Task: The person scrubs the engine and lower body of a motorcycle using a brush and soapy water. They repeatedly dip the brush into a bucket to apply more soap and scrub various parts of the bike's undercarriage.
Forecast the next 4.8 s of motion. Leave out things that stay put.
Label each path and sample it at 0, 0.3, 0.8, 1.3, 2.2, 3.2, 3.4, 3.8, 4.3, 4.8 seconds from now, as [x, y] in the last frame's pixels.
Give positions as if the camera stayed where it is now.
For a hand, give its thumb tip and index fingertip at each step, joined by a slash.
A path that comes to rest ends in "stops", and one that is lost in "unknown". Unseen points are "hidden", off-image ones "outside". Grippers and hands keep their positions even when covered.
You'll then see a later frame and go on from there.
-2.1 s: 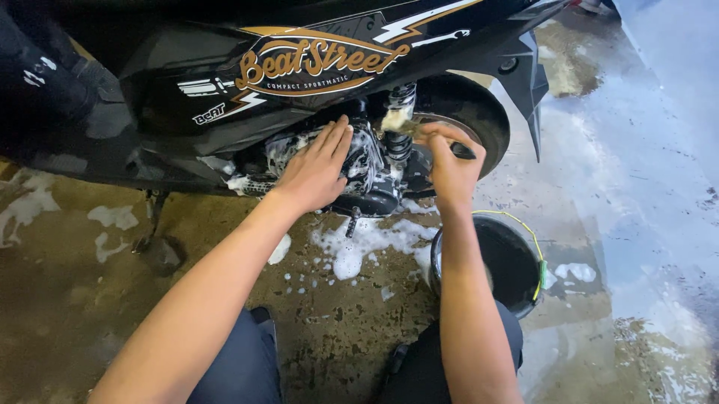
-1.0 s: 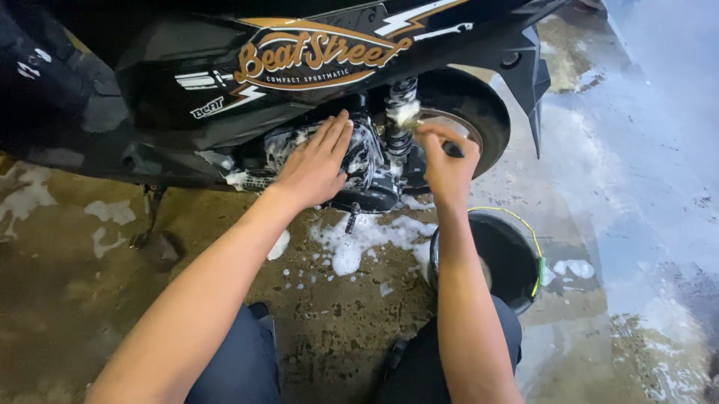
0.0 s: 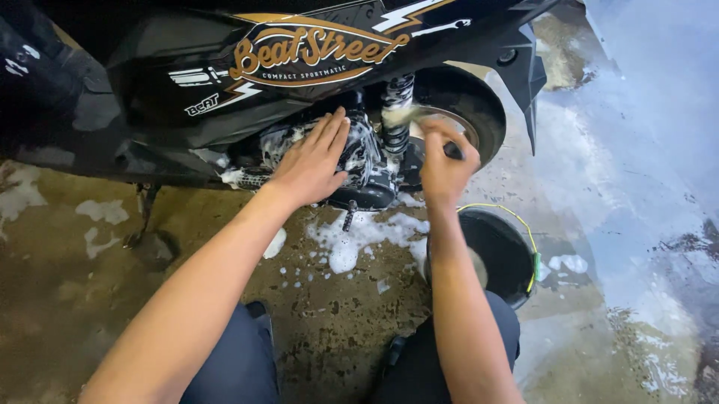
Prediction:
black-handled paintbrush: [427, 126] [428, 121] [415, 125] [419, 127] [415, 124] [428, 119] [431, 118] [430, 114] [431, 114] [418, 112]
right hand: [432, 129]/[424, 116] [435, 134]/[426, 120] [416, 133]/[409, 123] [419, 134]/[409, 124] [422, 129]/[411, 118] [430, 117]/[423, 111] [431, 123]/[425, 110] [436, 119]/[432, 107] [434, 117]/[431, 103] [414, 118]/[408, 108]

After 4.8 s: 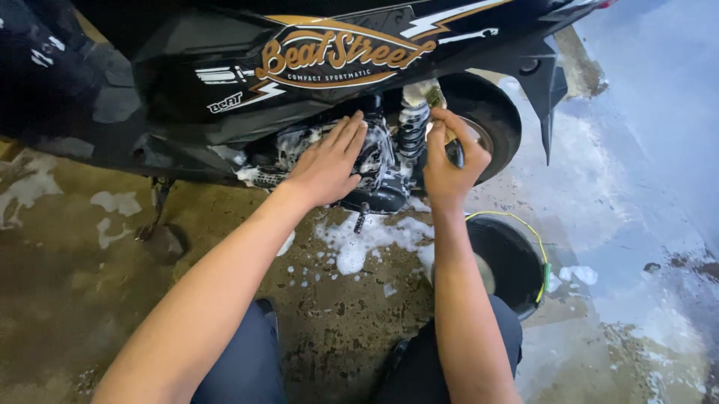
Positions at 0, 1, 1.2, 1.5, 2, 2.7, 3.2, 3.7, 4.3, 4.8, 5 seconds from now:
black-handled paintbrush: [443, 119] [456, 117] [456, 118] [453, 119] [463, 119] [442, 121] [450, 120] [448, 118] [433, 125] [439, 122] [441, 120]
right hand: [438, 125]/[433, 114] [462, 121]/[452, 110] [458, 124]/[452, 114] [455, 120]/[448, 110] [468, 129]/[456, 119] [443, 128]/[435, 117] [449, 124]/[442, 113] [446, 130]/[437, 116] [433, 133]/[424, 122] [440, 129]/[432, 118] [439, 130]/[429, 119]

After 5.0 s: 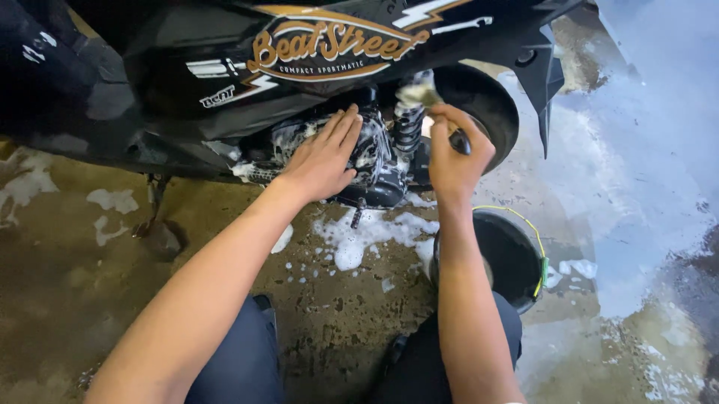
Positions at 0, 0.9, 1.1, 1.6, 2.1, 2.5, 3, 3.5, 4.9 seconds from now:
black-handled paintbrush: [438, 113] [442, 115] [434, 123] [439, 117] [440, 118] [457, 116] [438, 123] [446, 118] [437, 120]
right hand: [436, 124]/[426, 113] [447, 127]/[435, 117] [439, 129]/[430, 117] [439, 125]/[431, 113] [441, 127]/[431, 114] [459, 124]/[447, 110] [439, 127]/[429, 118] [445, 130]/[434, 118] [441, 126]/[442, 103]

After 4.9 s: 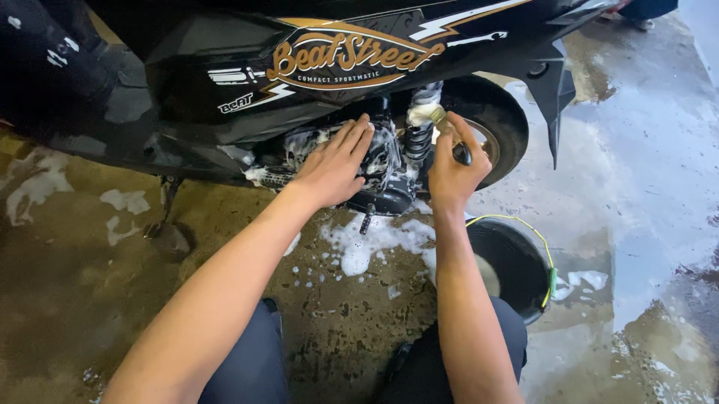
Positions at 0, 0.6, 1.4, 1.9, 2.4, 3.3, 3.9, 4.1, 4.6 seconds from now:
black-handled paintbrush: [446, 129] [455, 135] [467, 258] [461, 267] [508, 240] [496, 176] [473, 166] [465, 168] [473, 168]
left hand: [360, 179]/[370, 127] [358, 181]/[367, 129] [426, 263]/[457, 235] [433, 255]/[455, 230] [443, 255]/[469, 214] [402, 235]/[429, 190] [368, 192]/[385, 151] [368, 188]/[383, 149] [365, 196]/[380, 152]
right hand: [450, 135]/[451, 113] [460, 142]/[452, 131] [461, 252]/[476, 252] [451, 270]/[460, 272] [514, 232]/[516, 233] [509, 172]/[501, 166] [478, 171]/[481, 158] [466, 168]/[463, 159] [472, 165]/[475, 156]

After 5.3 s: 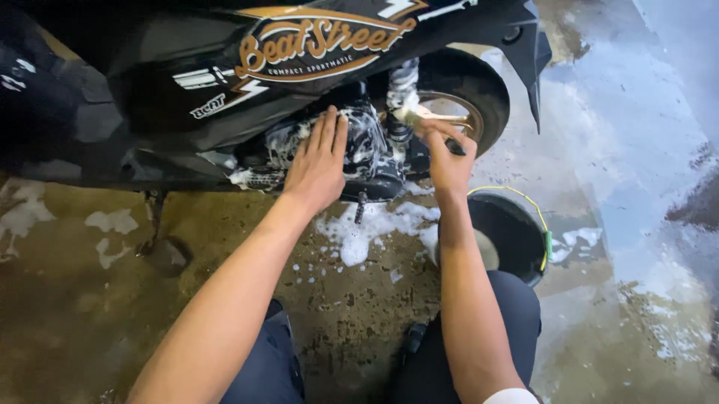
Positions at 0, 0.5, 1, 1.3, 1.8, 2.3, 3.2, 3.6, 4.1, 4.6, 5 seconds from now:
black-handled paintbrush: [430, 130] [431, 125] [408, 133] [409, 128] [404, 135] [407, 135] [413, 131] [411, 132] [416, 134] stops
right hand: [425, 134]/[419, 121] [435, 130]/[427, 121] [403, 142]/[398, 129] [404, 134]/[400, 121] [400, 142]/[396, 128] [403, 144]/[398, 133] [407, 139]/[399, 125] [405, 142]/[397, 127] [412, 144]/[404, 133] stops

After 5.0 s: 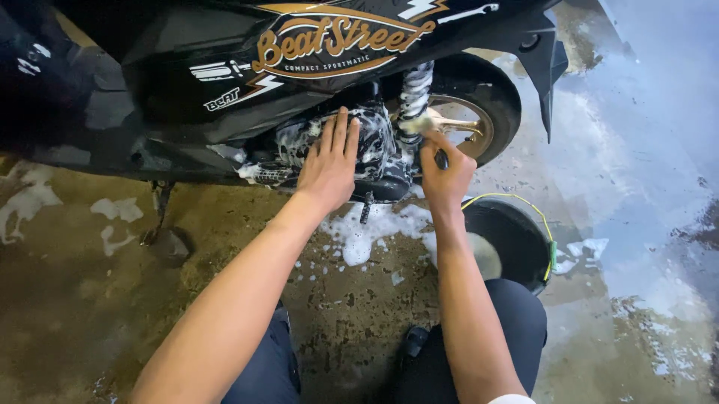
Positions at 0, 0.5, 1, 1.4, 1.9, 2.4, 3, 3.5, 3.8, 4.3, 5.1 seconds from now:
black-handled paintbrush: [431, 138] [419, 150] [425, 151] [428, 152] [424, 152] [427, 149] [419, 153] [431, 149] [415, 157] stops
right hand: [428, 149]/[423, 137] [418, 156]/[411, 148] [423, 158]/[417, 147] [428, 152]/[423, 146] [423, 155]/[418, 147] [426, 153]/[421, 144] [416, 161]/[410, 147] [433, 149]/[428, 138] [412, 162]/[403, 151] stops

